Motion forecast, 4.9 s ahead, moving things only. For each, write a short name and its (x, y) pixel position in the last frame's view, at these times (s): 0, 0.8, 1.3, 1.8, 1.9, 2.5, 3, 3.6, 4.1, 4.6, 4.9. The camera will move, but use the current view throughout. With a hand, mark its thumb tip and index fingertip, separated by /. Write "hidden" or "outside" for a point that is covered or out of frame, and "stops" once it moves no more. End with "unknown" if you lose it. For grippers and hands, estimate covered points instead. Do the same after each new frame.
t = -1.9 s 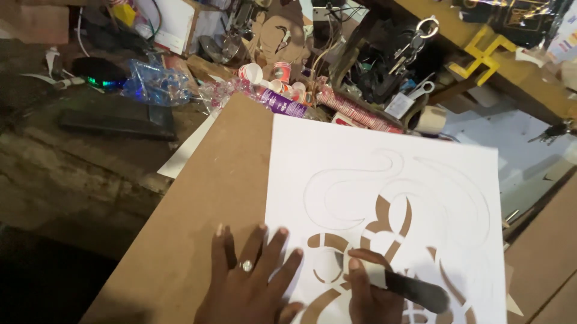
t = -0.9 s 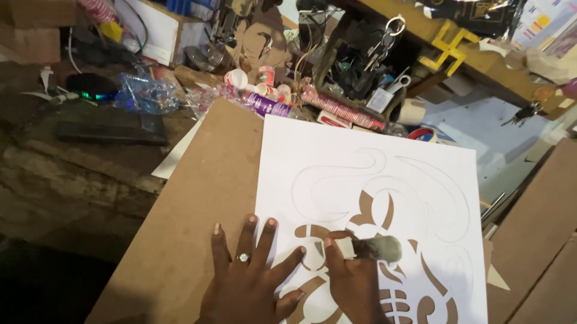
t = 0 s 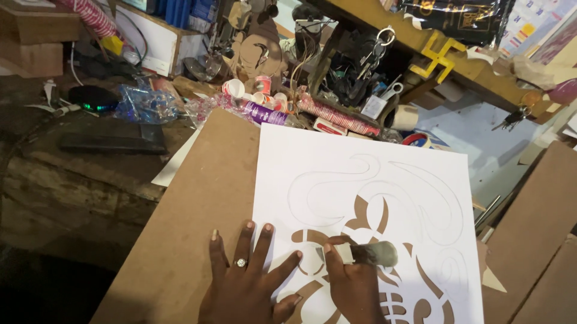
white paper stencil sheet: (375, 238) (333, 204) stops
craft knife with taped grip: (357, 254) (388, 246) (360, 293) (358, 289) (358, 289) (356, 283) (353, 287) (351, 290) (351, 294) (362, 283) (361, 284)
left hand: (299, 299)/(297, 254) (291, 318)/(297, 292) outside/(298, 283) outside/(299, 282) outside/(299, 282) outside/(298, 283) stops
right hand: (326, 251)/(328, 250) (354, 229)/(354, 225) (325, 278)/(324, 275) (326, 274)/(324, 272) (326, 274)/(324, 272) (323, 272)/(320, 274) (321, 278)/(321, 276) (323, 286)/(324, 282) (327, 292)/(320, 281) (328, 274)/(327, 271) (327, 273)/(325, 271)

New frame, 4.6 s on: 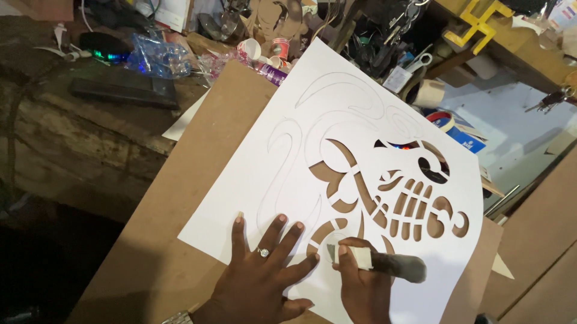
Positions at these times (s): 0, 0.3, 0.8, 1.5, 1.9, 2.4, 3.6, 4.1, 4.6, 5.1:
craft knife with taped grip: (377, 261) (375, 261) (371, 258) (367, 260) (366, 262) (380, 266) (393, 255) (391, 255) (392, 256) (391, 251)
left hand: (308, 308)/(311, 255) (307, 308)/(310, 257) (304, 308)/(309, 257) (306, 307)/(311, 256) (305, 305)/(311, 254) (307, 306)/(311, 254) (327, 292)/(329, 245) (325, 295)/(323, 242) stops
right hand: (342, 248)/(340, 246) (341, 247)/(339, 246) (337, 248)/(334, 248) (337, 257)/(338, 252) (340, 265)/(336, 254) (340, 259)/(341, 251) (361, 239)/(359, 237) stops

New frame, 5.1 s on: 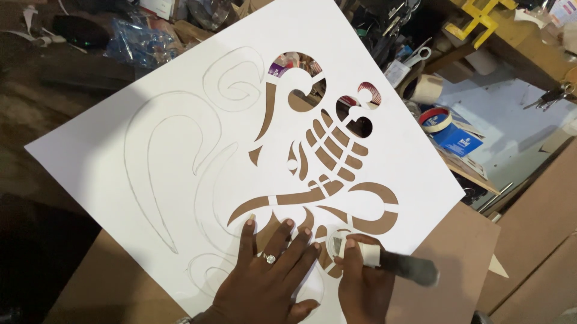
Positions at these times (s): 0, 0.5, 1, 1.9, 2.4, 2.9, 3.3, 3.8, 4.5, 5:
craft knife with taped grip: (385, 258) (381, 255) (378, 257) (376, 260) (385, 258) (382, 250) (377, 254) (373, 257) (379, 261) (379, 262)
right hand: (350, 242)/(349, 241) (346, 239)/(342, 240) (344, 244)/(340, 243) (343, 257)/(343, 251) (350, 241)/(346, 239) (347, 235)/(343, 238) (342, 243)/(340, 244) (343, 252)/(343, 247) stops

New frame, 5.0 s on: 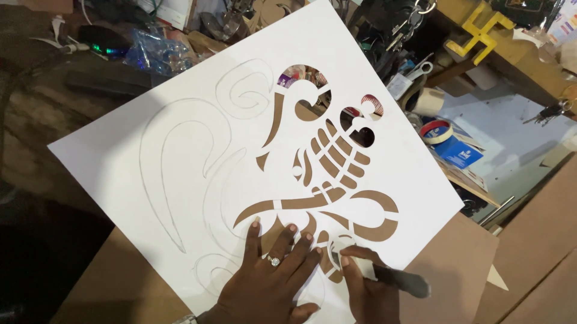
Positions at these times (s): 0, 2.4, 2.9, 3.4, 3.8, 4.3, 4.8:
white paper stencil sheet: (265, 187) (392, 213) (386, 210) stops
craft knife with taped grip: (380, 272) hidden (372, 286) (366, 280) (362, 269) (356, 286) (359, 284)
left hand: (314, 309)/(313, 249) (299, 233)/(308, 194) (302, 310)/(300, 221) (293, 320)/(301, 226) (290, 316)/(301, 222) (288, 315)/(301, 222) (290, 320)/(299, 228)

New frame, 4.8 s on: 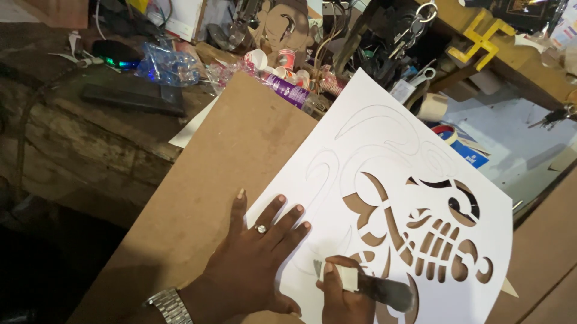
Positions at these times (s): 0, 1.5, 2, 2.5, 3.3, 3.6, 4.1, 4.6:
white paper stencil sheet: (389, 211) (389, 211) (363, 182) (356, 178) (351, 190) stops
craft knife with taped grip: (363, 283) hidden (402, 295) (440, 295) (327, 226) (323, 226) (318, 219) (332, 223)
left hand: (293, 314)/(303, 224) (293, 314)/(304, 221) (286, 296)/(295, 273) (287, 292)/(269, 208) (274, 300)/(255, 208) stops

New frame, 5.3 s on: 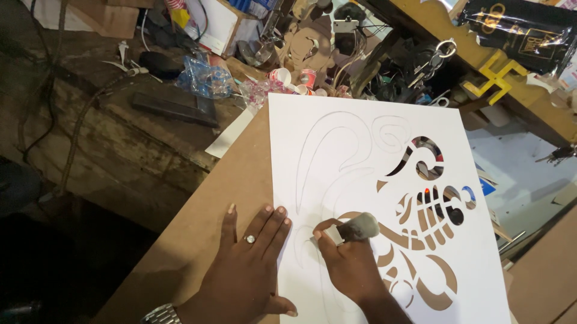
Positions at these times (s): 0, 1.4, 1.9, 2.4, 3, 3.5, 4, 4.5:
craft knife with taped grip: (343, 231) outside (398, 320) (397, 313) (389, 308) (406, 321) (401, 313) (393, 311)
left hand: (295, 315)/(285, 220) (308, 306)/(313, 263) (315, 314)/(314, 260) stops
right hand: (323, 237)/(322, 234) (373, 295)/(371, 297) unknown

